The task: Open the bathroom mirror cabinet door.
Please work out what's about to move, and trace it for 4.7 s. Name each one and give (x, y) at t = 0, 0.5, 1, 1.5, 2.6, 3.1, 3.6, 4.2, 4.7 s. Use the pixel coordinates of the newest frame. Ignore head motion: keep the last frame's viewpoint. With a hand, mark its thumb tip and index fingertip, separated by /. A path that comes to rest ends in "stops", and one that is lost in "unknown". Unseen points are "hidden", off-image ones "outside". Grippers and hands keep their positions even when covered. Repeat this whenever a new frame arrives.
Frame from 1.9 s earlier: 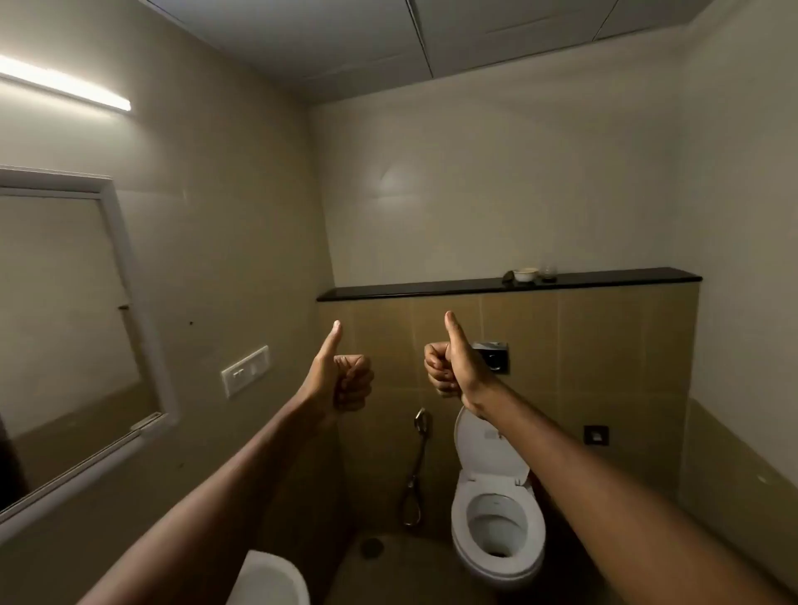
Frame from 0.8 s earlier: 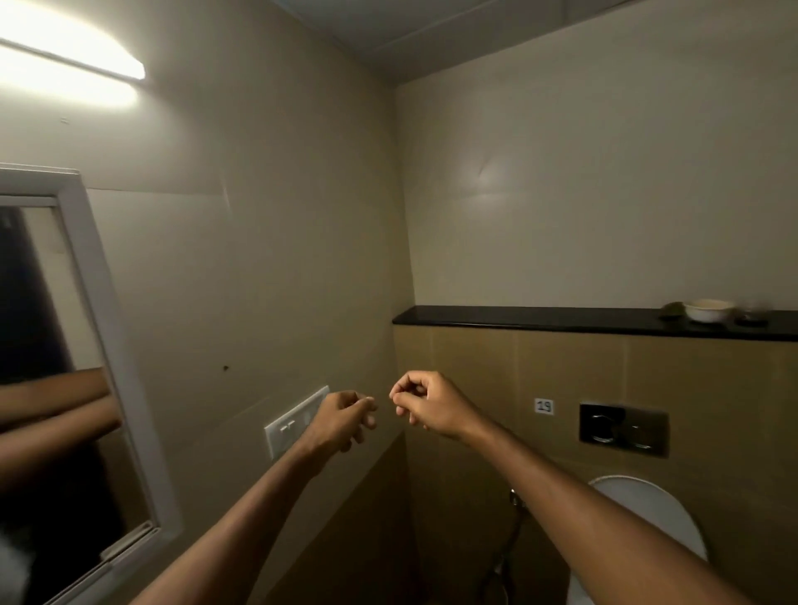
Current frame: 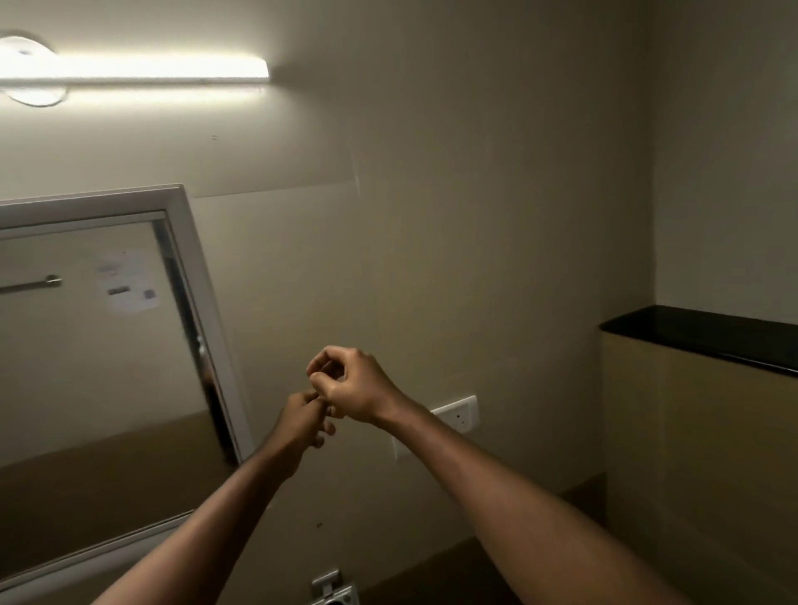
white mirrored cabinet door: (100, 380) (100, 380) (96, 389) (106, 386) outside outside outside outside outside
left hand: (323, 400)/(338, 402) (260, 456)/(276, 463) (242, 504)/(248, 502) (230, 512)/(246, 520) outside outside outside outside outside
right hand: (316, 375)/(312, 375) (259, 370)/(252, 357) (235, 382)/(229, 350) (221, 375)/(220, 335) outside outside outside outside outside

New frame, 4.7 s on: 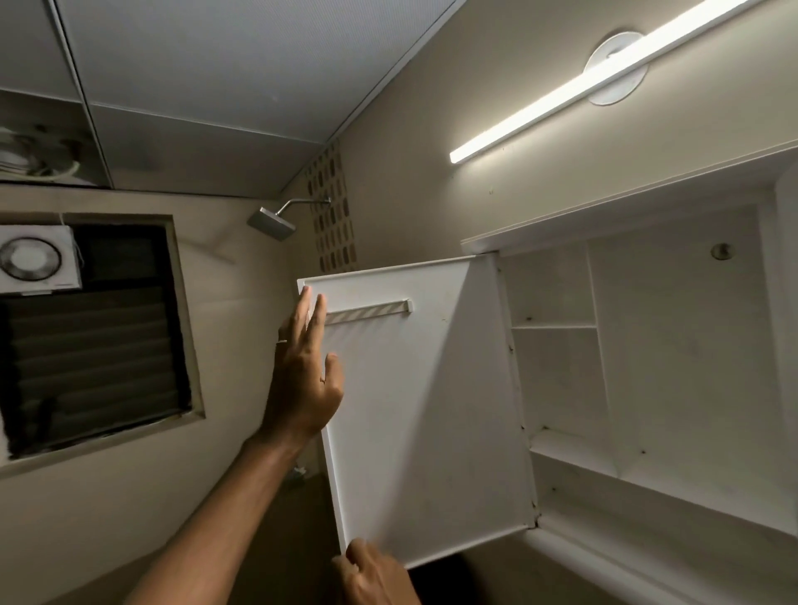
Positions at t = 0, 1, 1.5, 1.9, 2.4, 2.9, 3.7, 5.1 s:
white mirrored cabinet door: (421, 412) (405, 409) (394, 404) (398, 404) (397, 398) (401, 387) (436, 406) (502, 438)
left hand: (327, 351)/(320, 297) (330, 327)/(332, 307) (371, 310)/(370, 297) (372, 306)/(376, 300) (377, 306)/(386, 303) (377, 314)/(371, 302) (436, 339)/(416, 316) (609, 388)/(566, 355)

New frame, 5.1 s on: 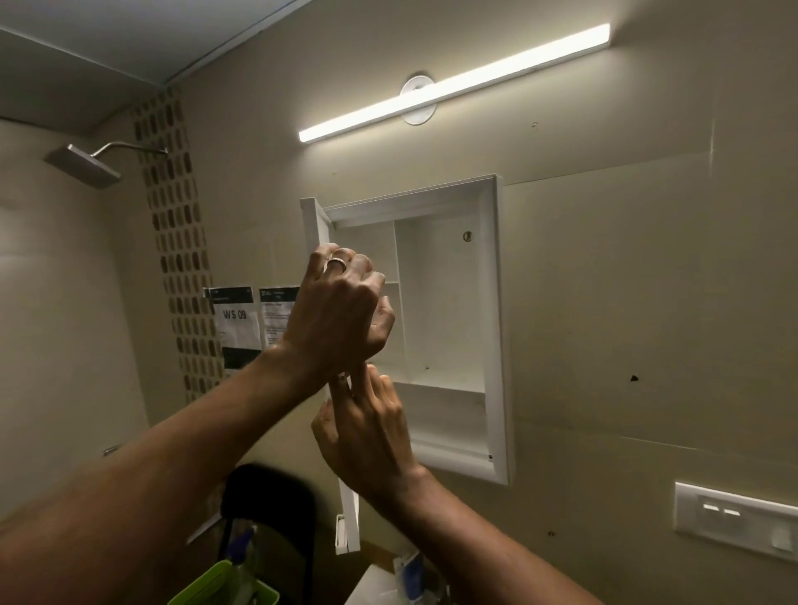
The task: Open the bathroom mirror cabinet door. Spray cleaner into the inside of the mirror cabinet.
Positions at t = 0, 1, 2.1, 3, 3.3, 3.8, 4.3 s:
white mirrored cabinet door: (334, 368) (247, 349) (244, 340) (253, 350) stops
clear spray bottle with blue nozzle: (234, 576) (234, 576) (234, 576) (234, 576) (223, 591) (230, 592) (175, 572)
left hand: (380, 305)/(363, 289) (191, 320)/(165, 268) (177, 374)/(167, 332) (117, 564)/(116, 555) (126, 590)/(126, 587) (152, 599)/(152, 594) (147, 587)/(152, 569)
right hand: (323, 403)/(324, 362) (200, 416)/(179, 382) (189, 441)/(179, 403) (141, 558)/(159, 539) (205, 553)/(226, 549) (219, 544)/(239, 546) (152, 521)/(170, 516)

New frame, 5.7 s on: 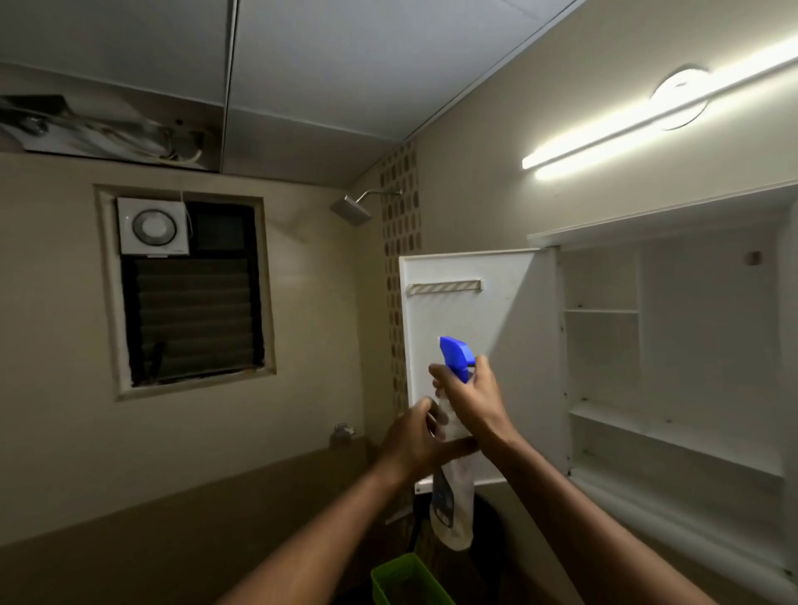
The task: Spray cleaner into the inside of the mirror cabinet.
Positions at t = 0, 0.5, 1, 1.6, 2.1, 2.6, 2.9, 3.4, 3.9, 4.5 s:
clear spray bottle with blue nozzle: (454, 455) (493, 449) (504, 453) (565, 428) (583, 469) (557, 521) (566, 537) (605, 547) (621, 538) (629, 445)
left hand: (480, 443)/(447, 424) (514, 430)/(496, 423) (518, 429)/(504, 422) (583, 405)/(567, 403) (598, 448)/(585, 439) (561, 494)/(560, 476) (568, 508)/(568, 489) (607, 524)/(608, 503) (639, 514)/(635, 494) (632, 406)/(636, 390)
right hand: (434, 368)/(449, 374) (464, 358)/(467, 373) (477, 358)/(484, 376) (547, 332)/(550, 352) (553, 376)/(559, 391) (526, 423)/(528, 431) (532, 435)/(537, 448) (569, 440)/(574, 458) (593, 432)/(598, 444) (605, 348)/(606, 355)

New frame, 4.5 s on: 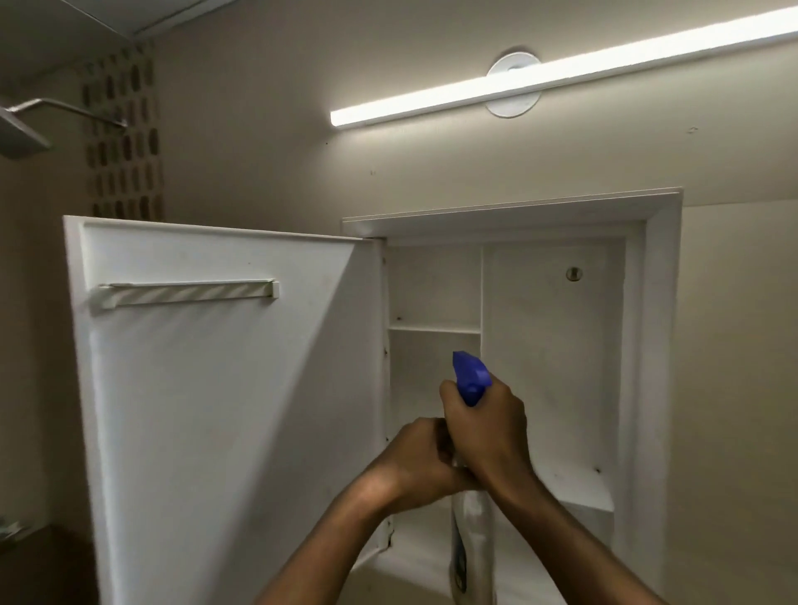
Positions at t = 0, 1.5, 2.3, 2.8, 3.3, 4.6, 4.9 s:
clear spray bottle with blue nozzle: (471, 505) (445, 514) (472, 552) (554, 509) (569, 500) outside outside
left hand: (494, 469)/(488, 440) (454, 479)/(466, 446) (484, 517)/(498, 483) (471, 363)/(457, 314) (474, 368)/(458, 316) (474, 363)/(455, 320) (469, 362)/(446, 328)
right hand: (447, 383)/(451, 393) (425, 407)/(433, 415) (456, 434)/(462, 444) (537, 396)/(539, 406) (550, 383)/(552, 403) (530, 492)/(541, 504) (486, 552)/(495, 573)

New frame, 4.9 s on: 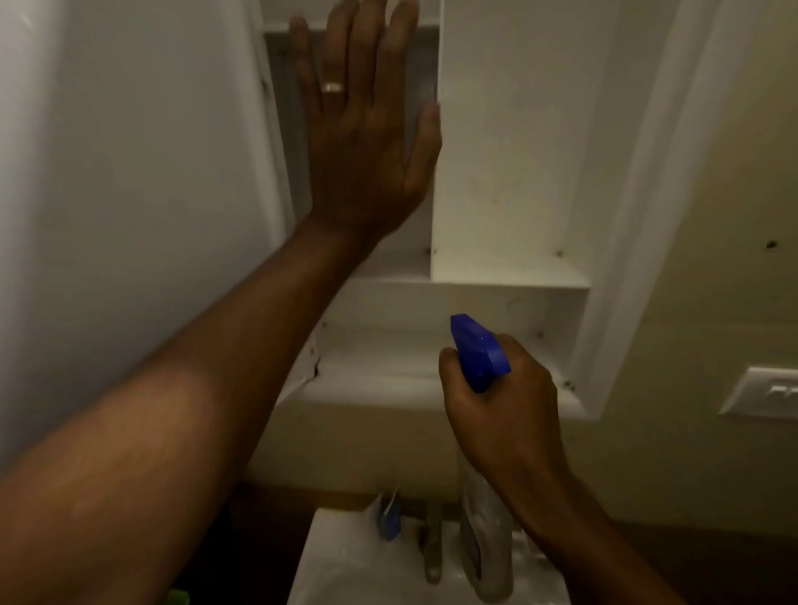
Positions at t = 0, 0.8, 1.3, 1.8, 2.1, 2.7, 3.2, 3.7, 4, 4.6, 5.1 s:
clear spray bottle with blue nozzle: (483, 480) (452, 497) (527, 502) (531, 481) (528, 431) (541, 351) (488, 352) hidden hidden outside outside
left hand: (418, 94)/(376, 26) (431, 89)/(384, 2) (426, 84)/(376, 3) (429, 90)/outside (427, 117)/(387, 7) (411, 100)/outside (318, 91)/(363, 139) unknown
right hand: (446, 354)/(462, 373) (421, 405)/(438, 412) (500, 398)/(518, 414) (499, 395)/(520, 411) (488, 385)/(510, 408) (480, 189)/(524, 242) outside/(364, 65) unknown

